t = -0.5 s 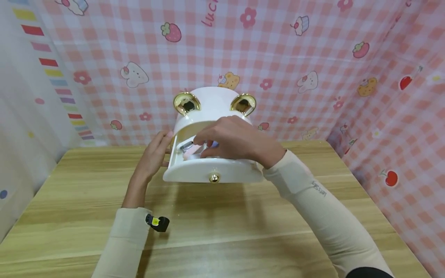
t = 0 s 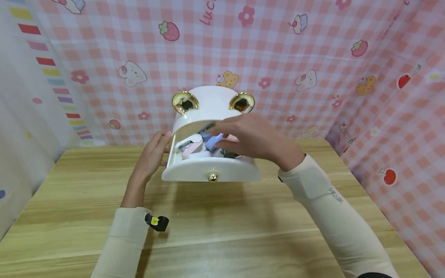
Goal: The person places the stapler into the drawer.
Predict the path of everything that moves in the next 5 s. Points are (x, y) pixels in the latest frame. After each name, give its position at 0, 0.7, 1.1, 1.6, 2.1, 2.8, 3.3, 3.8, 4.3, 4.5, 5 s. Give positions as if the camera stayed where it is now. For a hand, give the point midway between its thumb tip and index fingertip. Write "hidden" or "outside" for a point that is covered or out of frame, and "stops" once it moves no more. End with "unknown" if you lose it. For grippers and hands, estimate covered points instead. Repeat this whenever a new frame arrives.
white drawer with gold knob: (211, 161) (211, 161) (211, 161) (211, 161) (210, 162) (210, 161) (211, 155) (212, 148) (213, 141) (213, 138) (213, 134)
right hand: (213, 143) (226, 145) (222, 162) (216, 180) (212, 183) (215, 176) (215, 168) (215, 160) (216, 152) (215, 149) (214, 144)

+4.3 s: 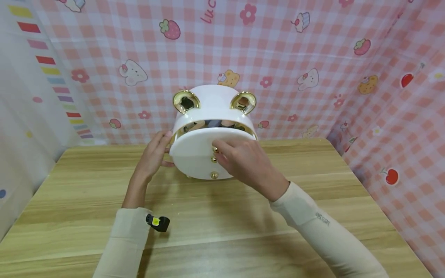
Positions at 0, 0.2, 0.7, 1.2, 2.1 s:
right hand: (217, 151) (216, 149) (215, 143) stops

